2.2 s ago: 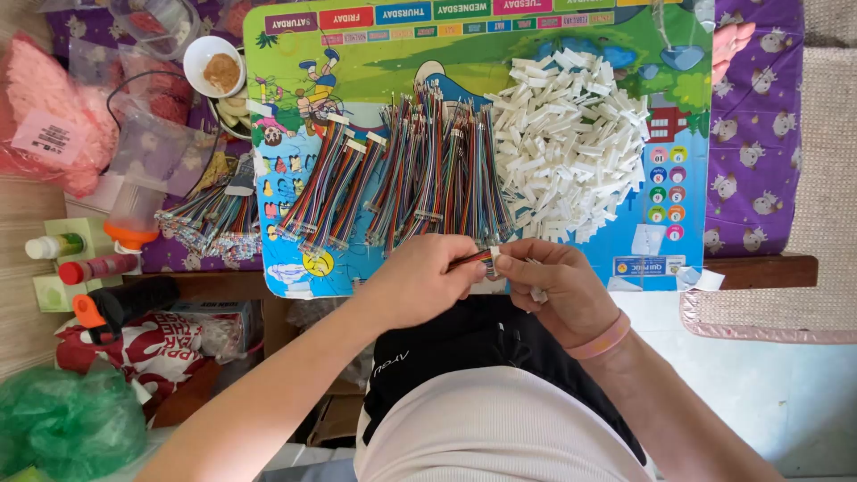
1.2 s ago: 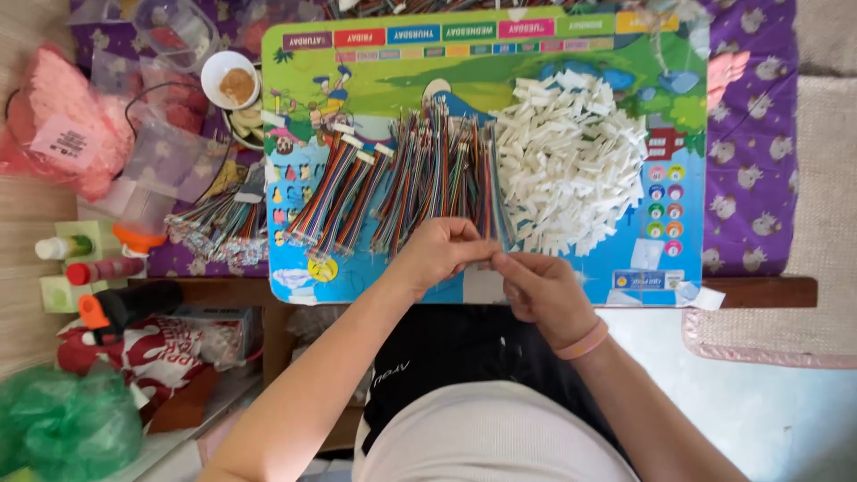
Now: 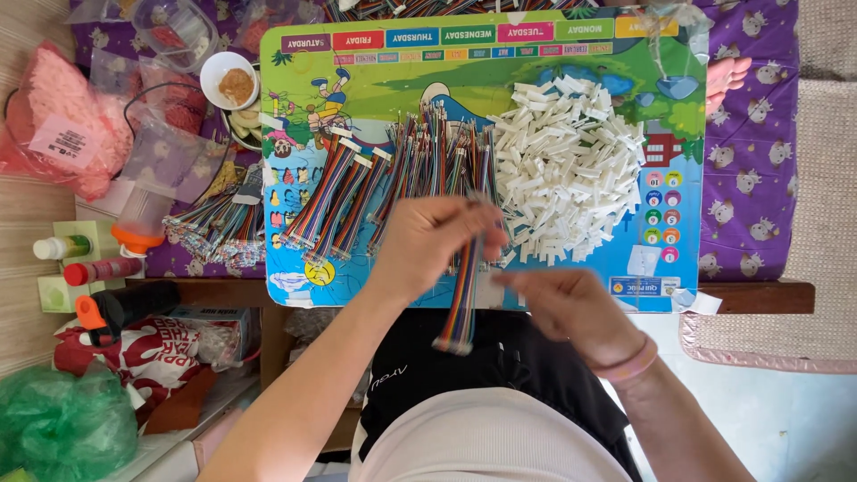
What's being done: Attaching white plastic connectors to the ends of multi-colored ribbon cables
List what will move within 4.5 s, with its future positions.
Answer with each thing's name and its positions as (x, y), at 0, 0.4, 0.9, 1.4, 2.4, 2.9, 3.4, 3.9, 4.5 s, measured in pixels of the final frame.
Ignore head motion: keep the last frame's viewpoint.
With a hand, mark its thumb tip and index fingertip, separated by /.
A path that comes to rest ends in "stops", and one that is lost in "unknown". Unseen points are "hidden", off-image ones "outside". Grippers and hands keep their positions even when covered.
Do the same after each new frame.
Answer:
multi-colored ribbon cable: (465, 278) (466, 308) (469, 307) (470, 306) (462, 312) (458, 306) (451, 298) (466, 296) (440, 303)
handful of white connectors: hidden (556, 290) (553, 294) (547, 293) (536, 296) (533, 295) (537, 281) (535, 289) (537, 310)
left hand: (496, 213)/(503, 225) (514, 277)/(514, 277) (514, 275)/(519, 274) (511, 274)/(515, 273) (509, 281)/(509, 282) (509, 275)/(508, 279) (492, 262)/(497, 265) (501, 263)/(507, 262) (489, 274)/(493, 279)
right hand: (516, 281)/(497, 303) (516, 235)/(506, 250) (519, 237)/(515, 256) (518, 236)/(525, 268) (518, 242)/(514, 280) (516, 238)/(519, 277) (550, 230)/(511, 230) (523, 245)/(506, 243) (503, 268)/(491, 269)

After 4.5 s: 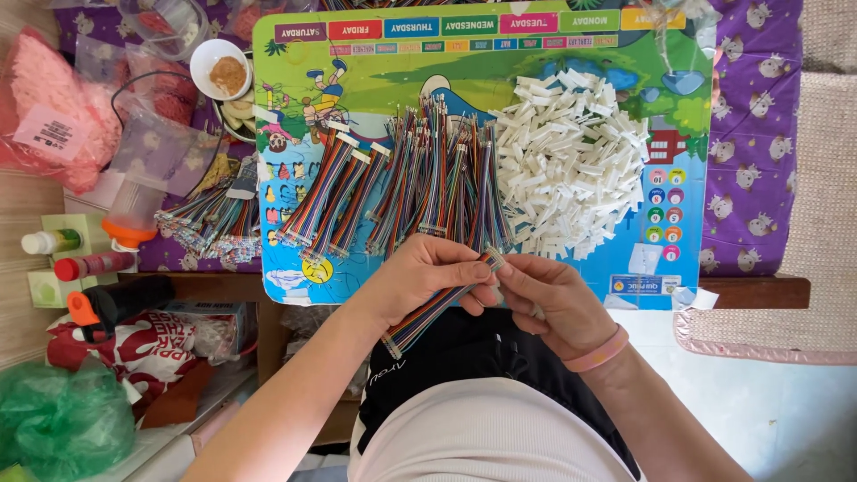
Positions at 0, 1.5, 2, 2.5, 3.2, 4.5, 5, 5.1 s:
multi-colored ribbon cable: (439, 303) (426, 300) (432, 306) (454, 286) (474, 263) hidden hidden hidden
multi-colored ribbon cable: hidden hidden hidden hidden hidden (477, 222) (501, 228) (513, 213)
handful of white connectors: (537, 309) hidden (551, 279) (549, 278) hidden (506, 304) hidden hidden
white plastic connector: (497, 261) (506, 286) (507, 279) (507, 273) (508, 258) hidden hidden hidden
left hand: (489, 274)/(494, 279) (487, 298)/(488, 305) (493, 292)/(491, 303) (494, 284)/(492, 308) (494, 262)/(485, 283) (475, 239)/(499, 244) (517, 277)/(528, 267) (522, 272)/(530, 266)
right hand: (503, 267)/(491, 268) (518, 291)/(504, 281) (511, 284)/(507, 276) (508, 278)/(505, 269) (504, 262)/(502, 253) (487, 270)/(487, 293) (508, 285)/(520, 314) (508, 286)/(519, 314)

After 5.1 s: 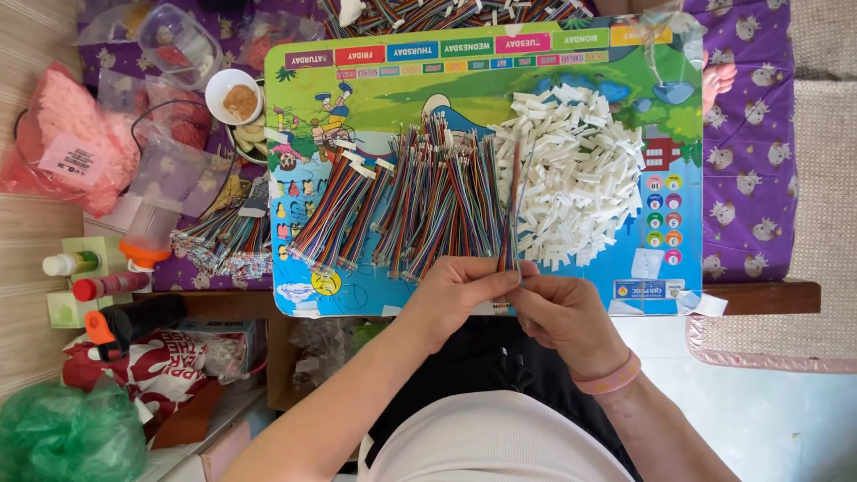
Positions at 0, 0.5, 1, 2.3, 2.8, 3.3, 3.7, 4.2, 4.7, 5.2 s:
multi-colored ribbon cable: (512, 221) (506, 233) (494, 244) (469, 319) (469, 316) (467, 327) (466, 314) (460, 322) (460, 317) (453, 328)
handful of white connectors: hidden hidden hidden (540, 291) (543, 291) (539, 294) (539, 286) (547, 307) (558, 314) (559, 298)
white plastic connector: hidden hidden hidden hidden hidden hidden hidden (516, 275) (529, 286) (519, 301)
left hand: (522, 277)/(530, 271) (527, 272)/(533, 259) (514, 247)/(526, 244) (513, 279)/(516, 276) (511, 275)/(515, 274) (514, 285)/(514, 283) (513, 269)/(515, 278) (512, 299)/(518, 298) (515, 298)/(520, 299) (519, 325)/(522, 326)
right hand: (510, 293)/(521, 320) (511, 301)/(525, 324) (511, 307)/(514, 326) (520, 240)/(511, 271) (529, 250)/(514, 264) (518, 244)/(523, 289) (541, 229)/(509, 251) (525, 275)/(511, 263) (524, 293)/(514, 284) (527, 310)/(517, 304)

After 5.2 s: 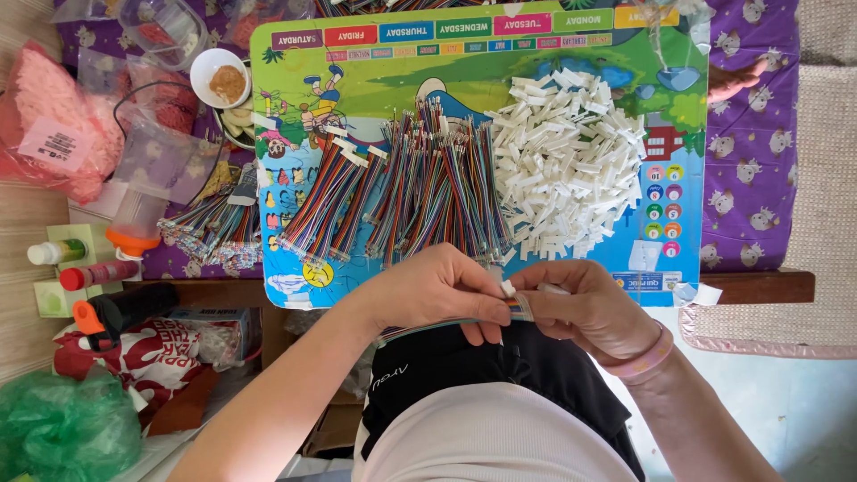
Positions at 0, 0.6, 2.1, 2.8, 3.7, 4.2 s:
multi-colored ribbon cable: (445, 321) (436, 309) (450, 309) (466, 275) hidden hidden
multi-colored ribbon cable: hidden hidden hidden hidden (447, 260) (479, 232)
handful of white connectors: (553, 291) hidden (542, 296) (535, 280) (476, 321) hidden
white plastic connector: (513, 293) (520, 293) (498, 291) (494, 269) hidden hidden
left hand: (512, 320)/(515, 321) (500, 302)/(498, 309) (486, 302)/(485, 315) (483, 280)/(473, 302) (452, 268)/(432, 285) (491, 280)/(504, 262)
right hand: (521, 303)/(510, 296) (529, 296)/(513, 283) (499, 295)/(500, 283) (496, 275)/(494, 268) (454, 286)/(462, 311) (485, 290)/(504, 317)

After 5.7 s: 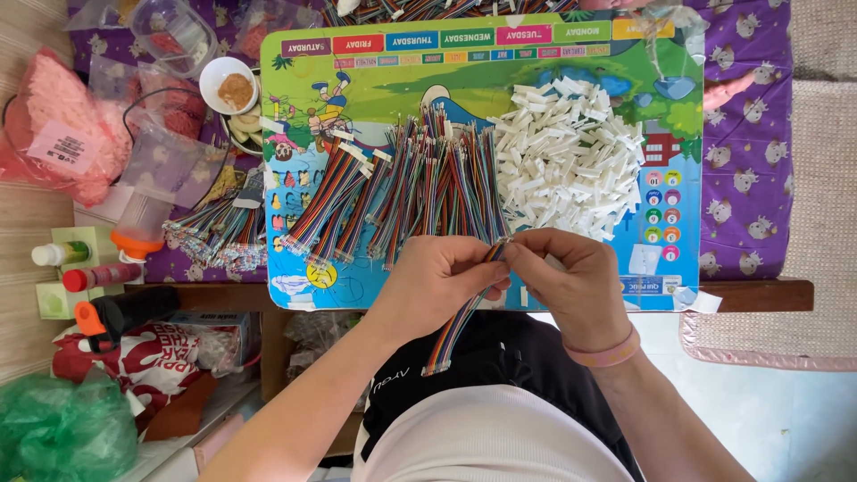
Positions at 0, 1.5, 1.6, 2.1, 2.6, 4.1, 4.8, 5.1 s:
multi-colored ribbon cable: (465, 308) (461, 319) (460, 319) (454, 325) (451, 303) (432, 308) stops
left hand: (507, 270)/(511, 274) (506, 284)/(504, 286) (504, 284)/(503, 288) (502, 284)/(501, 288) (495, 263)/(501, 271) (498, 308)/(497, 311) stops
right hand: (507, 247)/(506, 252) (505, 229)/(504, 279) (500, 232)/(506, 281) (500, 238)/(493, 261) (545, 233)/(501, 224) (528, 302)/(511, 282) (529, 298)/(511, 282) (525, 293)/(512, 283)

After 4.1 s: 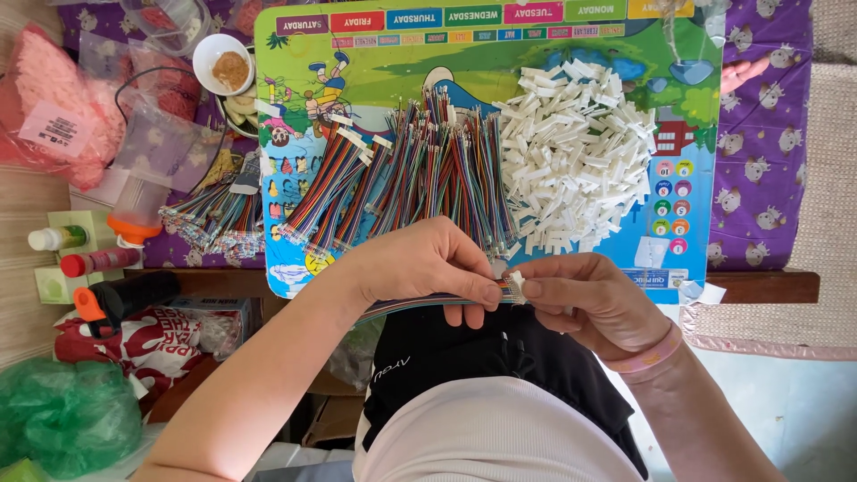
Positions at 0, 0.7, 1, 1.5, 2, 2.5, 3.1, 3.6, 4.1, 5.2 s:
multi-colored ribbon cable: (431, 300) (432, 295) (432, 296) (435, 299) (438, 299) (441, 299) (451, 301) (461, 289) (477, 272) hidden
handful of white connectors: hidden hidden hidden hidden (567, 281) (560, 291) (560, 288) (552, 286) (546, 277) hidden
white plastic connector: (517, 285) (519, 283) (517, 279) (520, 285) (519, 272) (514, 287) (515, 284) (512, 282) (507, 268) hidden
left hand: (499, 301)/(497, 305) (498, 294)/(500, 304) (499, 295)/(501, 305) (503, 298)/(504, 307) (503, 286)/(499, 302) (497, 296)/(500, 308) (503, 292)/(509, 312) (500, 289)/(495, 311) (495, 276)/(485, 295) (436, 213)/(425, 230)
right hand: (530, 293)/(513, 272) (531, 290)/(513, 273) (526, 284)/(513, 274) (528, 291)/(516, 283) (523, 278)/(520, 269) (514, 294)/(509, 289) (514, 290)/(513, 284) (512, 290)/(510, 285) (506, 272)/(503, 267) (465, 267)/(455, 274)

